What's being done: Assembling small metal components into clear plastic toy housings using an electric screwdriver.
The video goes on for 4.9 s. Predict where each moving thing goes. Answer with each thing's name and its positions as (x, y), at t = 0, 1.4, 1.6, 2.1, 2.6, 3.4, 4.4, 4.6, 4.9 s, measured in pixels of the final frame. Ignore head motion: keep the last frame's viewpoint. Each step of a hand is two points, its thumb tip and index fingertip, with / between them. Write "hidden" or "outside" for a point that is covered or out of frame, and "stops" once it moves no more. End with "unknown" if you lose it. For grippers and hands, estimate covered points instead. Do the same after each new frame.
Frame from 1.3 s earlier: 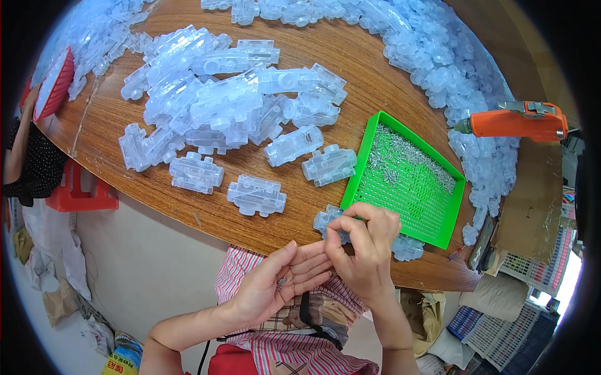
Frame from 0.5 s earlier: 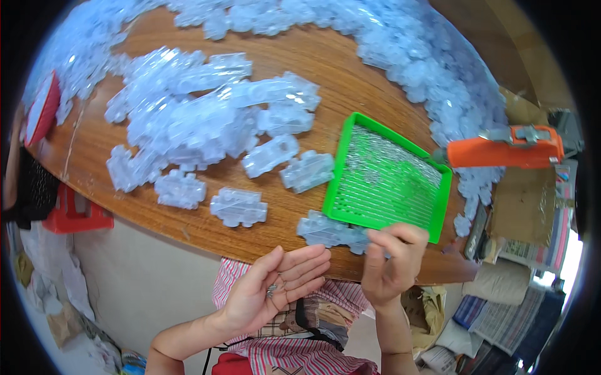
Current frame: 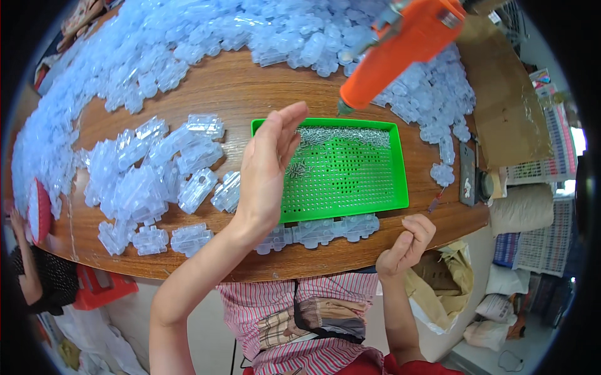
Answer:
orange electric screwdriver: (406, 45) (406, 45) (406, 45) (406, 45) (406, 45) (400, 58) (367, 302) (353, 313) (340, 319)
clear plastic toy housing: (273, 239) (273, 239) (273, 239) (273, 239) (273, 239) (271, 239) (281, 289) stops
left hand: (269, 113)/(300, 107) (288, 120)/(289, 100) (234, 114)/(294, 113) unknown
right hand: (405, 232)/(405, 221) (394, 235)/(392, 224) (392, 235)/(390, 226) (392, 230)/(391, 221) (388, 232)/(387, 223) (354, 66)/(358, 47) (387, 361)/(303, 285) (367, 373)/(295, 298) outside/(288, 308)

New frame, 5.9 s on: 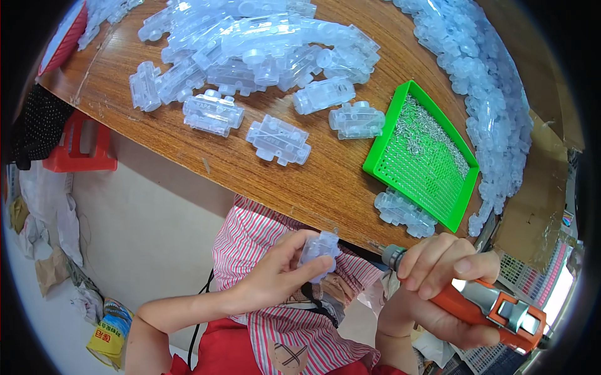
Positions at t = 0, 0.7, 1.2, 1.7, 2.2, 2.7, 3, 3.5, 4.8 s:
orange electric screwdriver: (474, 302) (445, 300) (431, 312) (473, 305) (447, 303) (435, 314) (428, 316) (500, 269) (484, 284)
clear plastic toy housing: (320, 252) (328, 240) (331, 239) (325, 245) (323, 244) (324, 244) (324, 243) (326, 231) (326, 178)
clear plastic toy housing: (394, 207) (394, 207) (394, 207) (394, 207) (394, 207) (394, 207) (394, 207) (394, 207) (371, 250)
left hand: (325, 260)/(324, 247) (331, 250)/(320, 236) (335, 251)/(322, 238) (326, 253)/(315, 237) (330, 254)/(316, 239) (332, 256)/(314, 239) (333, 254)/(316, 240) (325, 246)/(316, 213) (370, 267)/(359, 243)
right hand: (486, 356)/(466, 264) (443, 361)/(412, 264) (421, 369)/(386, 280) (485, 356)/(463, 272) (446, 362)/(417, 269) (417, 371)/(393, 279) outside/(383, 279) (529, 322)/(517, 232) (509, 320)/(492, 247)

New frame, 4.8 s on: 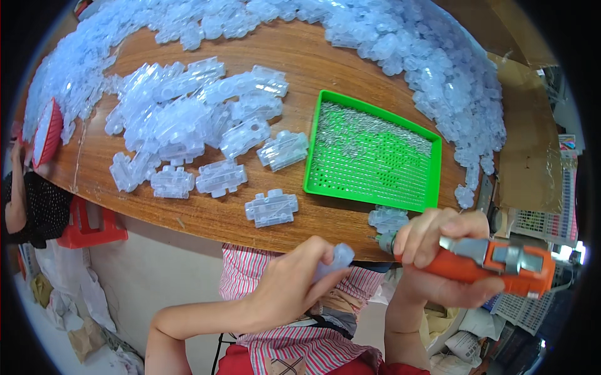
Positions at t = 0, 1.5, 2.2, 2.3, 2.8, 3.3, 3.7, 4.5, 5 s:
orange electric screwdriver: (474, 260) (359, 310) (388, 297) (390, 294) (373, 312) (435, 295) (396, 298) (359, 311) (459, 122)
clear plastic toy housing: (333, 260) (294, 263) (298, 256) (298, 256) (297, 255) (293, 265) (290, 262) (288, 261) (284, 240)
left hand: (343, 275)/(324, 255) (308, 267)/(306, 262) (301, 267)/(296, 256) (303, 268)/(296, 256) (305, 268)/(297, 256) (301, 268)/(290, 255) (302, 269)/(292, 258) (300, 267)/(290, 259) (283, 254)/(279, 227)
right hand: (501, 299)/(450, 223) outside/(306, 280) (338, 327)/(336, 271) (391, 363)/(329, 269) (358, 373)/(309, 279) (444, 371)/(386, 272) (394, 365)/(334, 268) (325, 350)/(300, 274) (435, 126)/(417, 86)

